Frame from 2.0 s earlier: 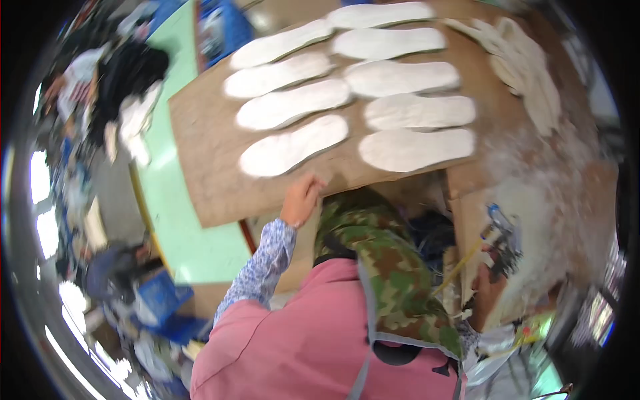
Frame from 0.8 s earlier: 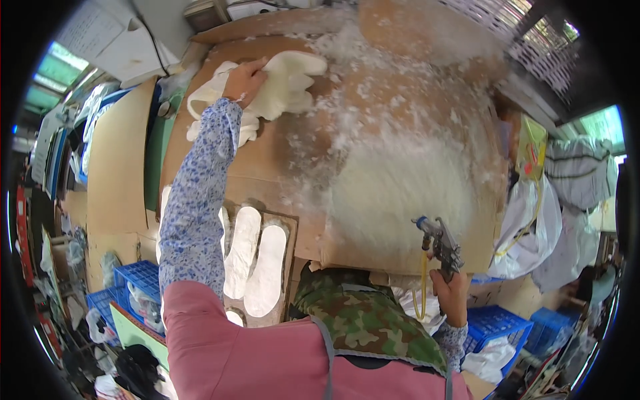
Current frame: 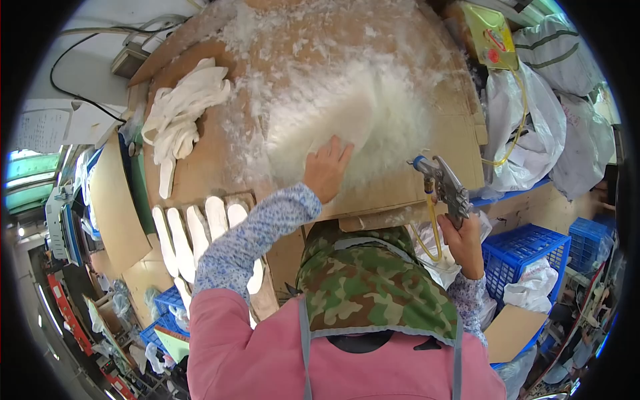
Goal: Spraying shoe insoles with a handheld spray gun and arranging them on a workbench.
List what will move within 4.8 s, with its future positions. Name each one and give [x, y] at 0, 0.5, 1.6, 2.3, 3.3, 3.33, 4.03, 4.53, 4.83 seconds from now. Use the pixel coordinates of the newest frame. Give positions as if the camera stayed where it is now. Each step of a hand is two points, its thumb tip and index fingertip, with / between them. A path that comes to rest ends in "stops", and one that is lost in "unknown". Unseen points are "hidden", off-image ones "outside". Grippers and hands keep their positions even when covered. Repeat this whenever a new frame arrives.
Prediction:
metal spray gun with blue nozzle: [447, 187] [393, 172] [413, 147] [438, 117] [401, 163] [399, 165] [385, 180] [428, 125] [450, 114]
white fabric insole: [338, 125] [349, 132] [360, 129] [360, 129] [360, 129] [360, 129] [360, 129] [353, 132] [349, 132]
left hand: [334, 165]/[348, 142] [320, 180]/[323, 160] [370, 158]/[372, 138] [367, 159]/[371, 138] [336, 188]/[339, 164] [332, 191]/[335, 167] [330, 201]/[332, 176] [316, 176]/[307, 165] [306, 170]/[297, 159]
right hand: [441, 219]/[442, 209] [408, 201]/[404, 177] [421, 178]/[421, 155] [438, 150]/[440, 133] [412, 191]/[410, 170] [410, 193]/[408, 173] [403, 205]/[397, 182] [433, 157]/[432, 138] [448, 145]/[449, 135]

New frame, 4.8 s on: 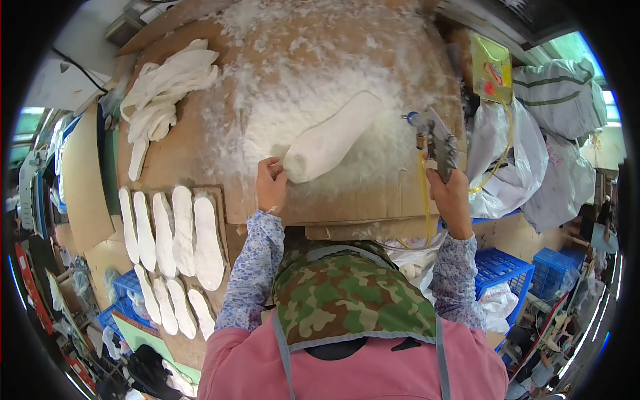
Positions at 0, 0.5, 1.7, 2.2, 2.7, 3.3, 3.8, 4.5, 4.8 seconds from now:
metal spray gun with blue nozzle: [438, 140] [413, 151] [281, 221] [342, 174] [382, 188] [406, 194] [430, 211] [366, 177] [397, 155]
white fabric insole: [330, 138] [244, 236] [180, 282] stops
white fabric insole: hidden hidden hidden hidden [159, 98] [177, 136] [323, 108] [312, 121] [311, 128]
left hand: [280, 172]/[272, 159] [199, 278]/[195, 252] [241, 355]/[236, 353] [174, 201]/[166, 186] [156, 91]/[151, 88] [150, 118]/[168, 112] [366, 119]/[382, 121] [296, 154]/[302, 132] [259, 139]/[259, 124]
right hand: [430, 170]/[433, 161] [418, 175]/[413, 156] [324, 229]/[317, 210] [366, 205]/[365, 198] [388, 231]/[387, 213] [400, 226]/[402, 208] [421, 241]/[423, 227] [377, 216]/[378, 195] [393, 197]/[398, 184]

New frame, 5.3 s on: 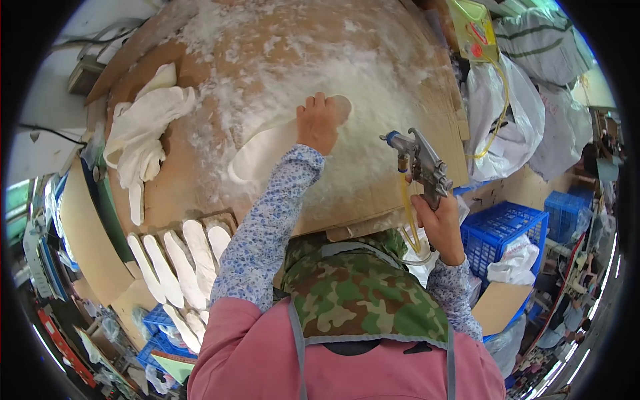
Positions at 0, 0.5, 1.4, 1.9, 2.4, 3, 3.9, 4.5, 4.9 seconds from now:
metal spray gun with blue nozzle: [425, 164] [447, 151] [442, 107] [442, 107] [442, 107] [442, 107] [448, 117] [450, 132] [411, 146]
white fabric insole: [285, 140] [282, 137] [291, 147] [292, 146] [295, 145] [329, 136] [328, 142] [345, 132] [329, 143]
left hand: [326, 116]/[329, 104] [330, 114]/[330, 111] [333, 131]/[323, 112] [333, 134]/[326, 114] [228, 180]/[208, 169] [271, 185]/[258, 171] [375, 133]/[383, 113] [316, 121]/[321, 118] [355, 161]/[358, 143]
right hand: [415, 198]/[414, 181] [428, 186]/[429, 175] [337, 116]/[337, 108] [421, 39]/[424, 42] [341, 101]/[347, 92] [383, 87]/[381, 83] [446, 137]/[457, 132] [449, 166]/[447, 163] [419, 180]/[417, 170]

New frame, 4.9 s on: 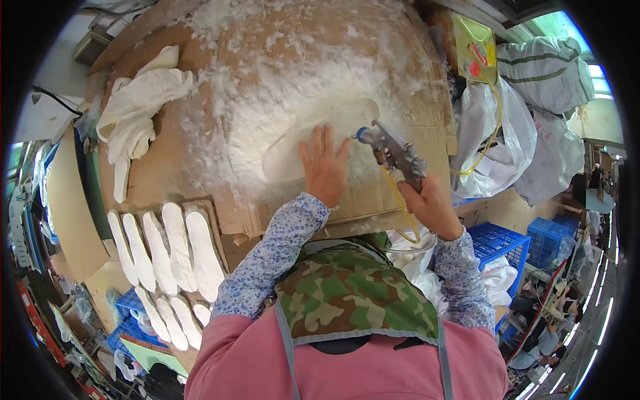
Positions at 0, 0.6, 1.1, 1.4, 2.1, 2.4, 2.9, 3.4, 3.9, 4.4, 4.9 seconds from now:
metal spray gun with blue nozzle: [396, 152] [407, 149] [418, 145] [417, 148] [401, 162] [374, 175] [326, 202] [369, 180] [355, 194] [395, 169] [361, 179]
left hand: [339, 162]/[345, 145] [344, 165]/[345, 142] [343, 164]/[346, 141] [341, 164]/[346, 141] [339, 168]/[344, 149] [295, 190]/[297, 179] [278, 201]/[280, 191] [282, 197]/[290, 172] stops
right hand: [401, 187]/[400, 176] [411, 182]/[409, 164] [422, 176]/[421, 160] [419, 182]/[418, 168] [405, 194]/[404, 179] [381, 207]/[378, 189] [342, 229]/[337, 207] [374, 212]/[373, 189] [366, 221]/[363, 200] [402, 202]/[399, 183] [375, 208]/[370, 187]

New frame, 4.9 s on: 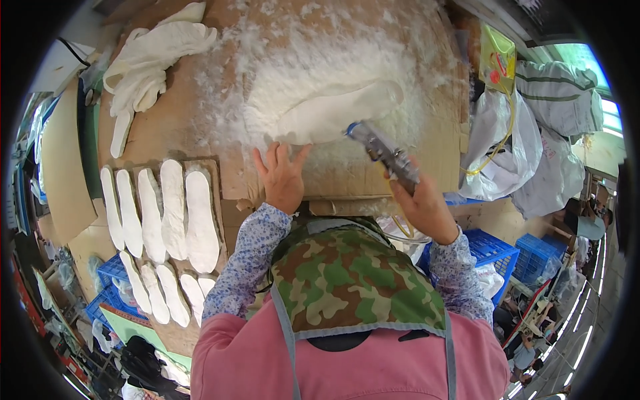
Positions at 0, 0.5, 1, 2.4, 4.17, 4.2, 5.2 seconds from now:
metal spray gun with blue nozzle: [386, 154] [475, 141] [475, 144] [228, 209] [244, 199] [245, 198] [313, 161]
white fabric insole: [337, 113] [341, 111] [303, 118] [140, 372] [164, 339] stops
left hand: [290, 168]/[307, 145] [275, 137]/[269, 122] [251, 137]/[257, 107] [145, 379]/[137, 373] [156, 313]/[139, 312] [157, 312]/[139, 311] [124, 170]/[121, 157]
right hand: [394, 186]/[391, 164] [459, 173]/[456, 157] [465, 165]/[459, 151] [252, 235]/[256, 225] [264, 221]/[266, 210] [266, 219]/[267, 209] [323, 198]/[317, 184]

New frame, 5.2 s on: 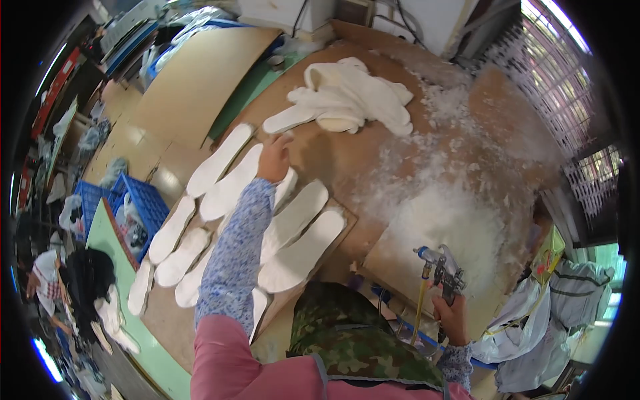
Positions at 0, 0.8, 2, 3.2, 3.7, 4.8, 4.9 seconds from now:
metal spray gun with blue nozzle: [444, 271] [462, 298] [474, 336] [442, 297] [439, 296] [458, 302] [458, 301]
wrinkled white fabric insole: [360, 95] [367, 79] [463, 239] [434, 256] stops
left hand: [281, 150]/[290, 139] [344, 64]/[335, 47] [468, 232]/[470, 226] [399, 249]/[400, 232] [405, 259]/[415, 239] [418, 269]/[435, 254] [422, 273]/[438, 266]
right hand: [436, 297]/[434, 286] [447, 318]/[451, 305] [459, 347]/[462, 340] [437, 319]/[442, 304] [433, 318]/[440, 301] [449, 322]/[455, 310] [449, 322]/[455, 310]

